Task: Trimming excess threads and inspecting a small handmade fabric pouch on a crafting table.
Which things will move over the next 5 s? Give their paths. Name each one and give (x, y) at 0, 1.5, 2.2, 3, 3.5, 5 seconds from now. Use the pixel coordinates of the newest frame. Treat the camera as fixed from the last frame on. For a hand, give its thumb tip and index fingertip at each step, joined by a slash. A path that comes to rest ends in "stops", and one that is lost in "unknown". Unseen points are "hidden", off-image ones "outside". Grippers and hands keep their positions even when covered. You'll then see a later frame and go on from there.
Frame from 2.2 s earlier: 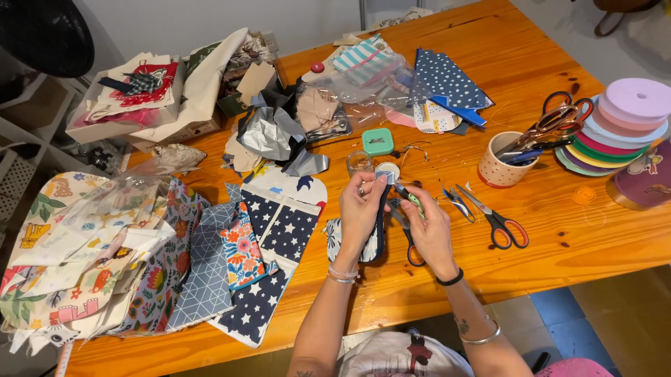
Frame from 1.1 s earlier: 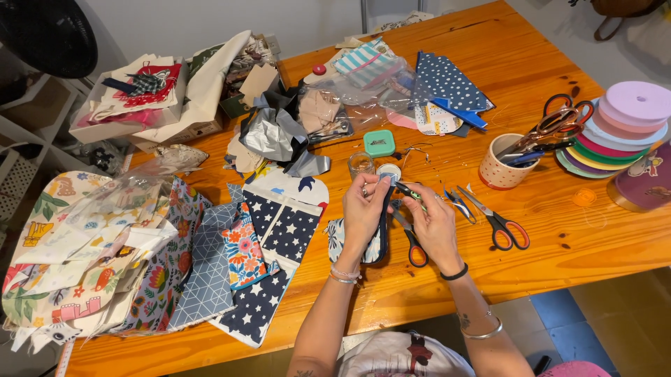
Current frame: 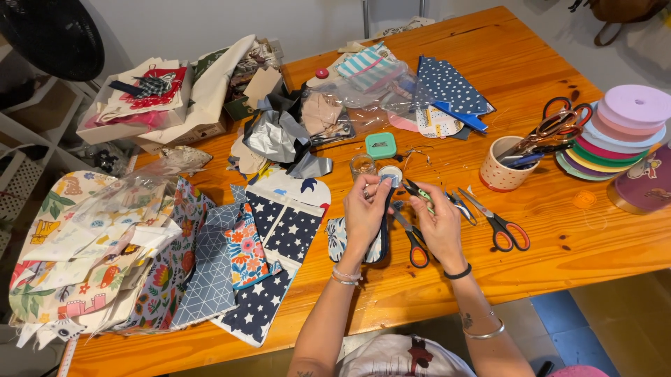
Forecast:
blue and white floral zipper pouch: (360, 241) (352, 239) (356, 238) (348, 232) (349, 230) (353, 234)
left hand: (389, 181)/(387, 182) (389, 186)/(388, 186) (388, 183)/(388, 182) (382, 178)/(385, 180) (380, 179)/(386, 180) (399, 190)/(401, 194)

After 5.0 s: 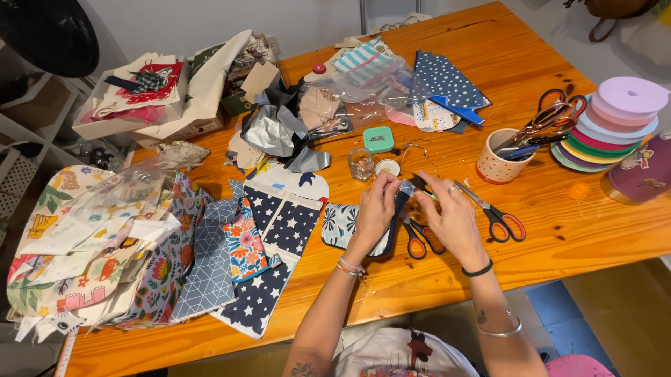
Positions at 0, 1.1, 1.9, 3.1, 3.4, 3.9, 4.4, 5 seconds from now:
blue and white floral zipper pouch: (351, 227) (357, 226) (354, 227) (361, 250) (361, 250) (367, 245) stops
green thread snips: (423, 188) (413, 191) (435, 195) (409, 186) (401, 197) (401, 197) (391, 199) (403, 192)
left hand: (397, 183)/(399, 187) (399, 186)/(399, 188) (404, 189)/(399, 194) (391, 202)/(394, 202) (380, 194)/(379, 199) (385, 194)/(383, 190) (373, 194)/(370, 193) (371, 198)/(367, 198)
right hand: (418, 192)/(420, 175) (413, 197)/(417, 191) (411, 201)/(411, 191) (395, 197)/(385, 180) (403, 206)/(401, 188) (403, 206)/(402, 190) (391, 208)/(392, 195) (396, 195)/(396, 188)

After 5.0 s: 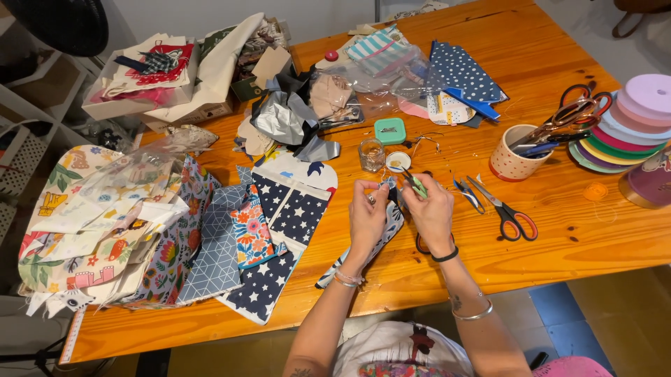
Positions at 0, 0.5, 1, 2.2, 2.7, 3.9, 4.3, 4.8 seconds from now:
blue and white floral zipper pouch: (377, 237) (372, 239) (371, 239) (363, 237) (362, 238) (370, 237) stops
green thread snips: (415, 184) (406, 191) (406, 186) (403, 183) (395, 183) (380, 186) stops
left hand: (383, 190)/(378, 190) (383, 189)/(379, 189) (386, 189)/(379, 189) (376, 184)/(370, 184) (375, 184)/(369, 183) (365, 182)/(360, 180) (366, 182)/(361, 180) (371, 182)/(366, 179)
right hand: (408, 187)/(408, 180) (397, 193)/(399, 189) (392, 191)/(397, 188) (395, 187)/(395, 187) (385, 187)/(387, 185) (386, 195)/(388, 181) stops

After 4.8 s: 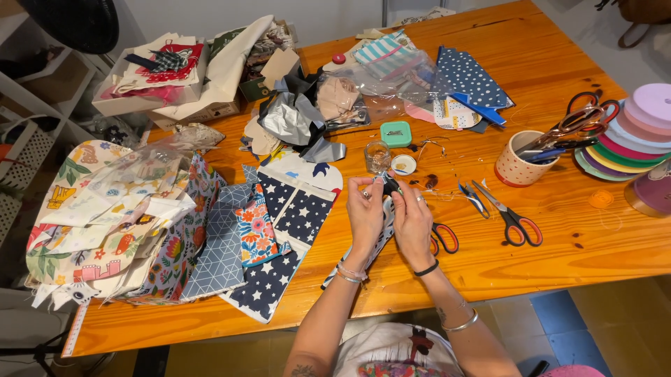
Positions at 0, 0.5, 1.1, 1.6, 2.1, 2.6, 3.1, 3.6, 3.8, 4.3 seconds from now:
blue and white floral zipper pouch: (377, 239) (379, 235) (370, 234) (366, 241) (324, 221) (344, 213) (375, 203) (365, 238) (359, 241) (363, 247)
green thread snips: (392, 185) (407, 188) (410, 176) (413, 179) (389, 207) (417, 194) stops
red and black scissors with broad blades: (438, 232) (438, 232) (438, 232) (438, 232) (438, 232) (438, 232) (438, 232) (438, 232) (438, 232) (456, 198)
left hand: (377, 184)/(372, 181) (376, 180)/(378, 179) (371, 179)/(373, 181) (393, 224)/(383, 219) (315, 158)/(323, 182) (342, 157)/(344, 170) (364, 160)/(373, 151) (379, 158)/(382, 184) stops
right hand: (395, 194)/(395, 182) (391, 187)/(398, 175) (394, 180)/(393, 184) (395, 184)/(393, 183) (382, 203)/(370, 210) (382, 204)/(370, 203) (391, 209)/(398, 206) (416, 149)/(414, 144) (399, 163)/(404, 153) (455, 201)/(458, 200)

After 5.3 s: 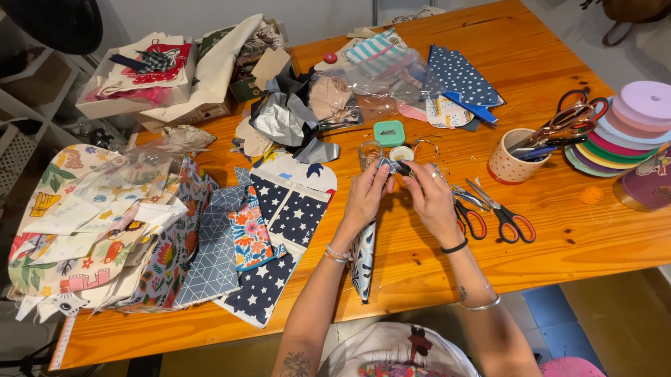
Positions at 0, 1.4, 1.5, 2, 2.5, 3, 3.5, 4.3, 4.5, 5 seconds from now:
blue and white floral zipper pouch: (364, 251) (367, 249) (368, 249) (368, 249) (370, 253) (391, 249) (393, 248) (396, 249) (396, 253) (377, 228)
green thread snips: (404, 170) (402, 175) (402, 174) (406, 176) (401, 171) (397, 172) (396, 173) (415, 186) (420, 189) (431, 197)
left hand: (386, 164)/(393, 185) (383, 159)/(397, 169) (381, 166)/(393, 173) (393, 166)/(406, 166) (388, 176)/(392, 172) (385, 175)/(384, 165) (386, 175)/(384, 166) (385, 166)/(390, 167) (375, 160)/(387, 167) (360, 142)/(372, 149)
right hand: (404, 177)/(402, 161) (399, 182)/(404, 172) (394, 180)/(401, 169) (402, 182)/(409, 171) (401, 179)/(405, 166) (396, 180)/(400, 170) (396, 180)/(400, 171) (415, 171)/(410, 163) (393, 172)/(391, 165) (381, 217)/(376, 205)

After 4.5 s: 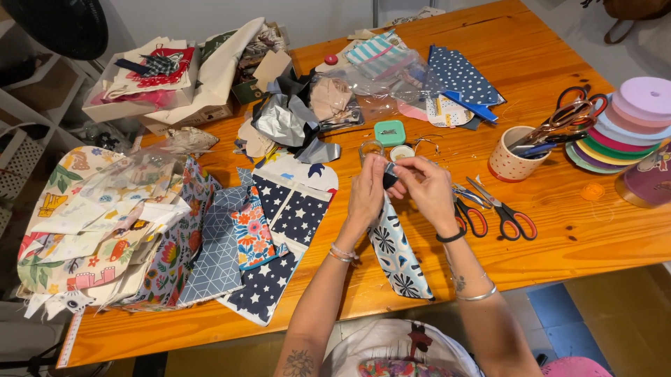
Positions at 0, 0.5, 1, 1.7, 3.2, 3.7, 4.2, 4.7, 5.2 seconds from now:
blue and white floral zipper pouch: (397, 251) (378, 227) (404, 159) (377, 176) (339, 142) (358, 158) (381, 187) (363, 164) (351, 170)
green thread snips: (418, 187) (430, 195) (430, 195) (430, 195) (430, 195) (430, 195) (430, 195) (430, 195) hidden
left hand: (376, 159)/(387, 166) (360, 141)/(372, 148) (373, 184)/(373, 177) (370, 154)/(365, 153) (349, 164)/(348, 160) (380, 177)/(358, 170) (379, 185)/(384, 176) (341, 181)/(325, 163) (326, 151)/(326, 149)
right hand: (393, 170)/(392, 163) (382, 216)/(377, 204) (422, 160)/(419, 150) (384, 175)/(384, 178) (378, 197)/(377, 198) (414, 165)/(408, 168) (389, 172)/(392, 177) (424, 139)/(424, 145) (391, 191)/(394, 151)

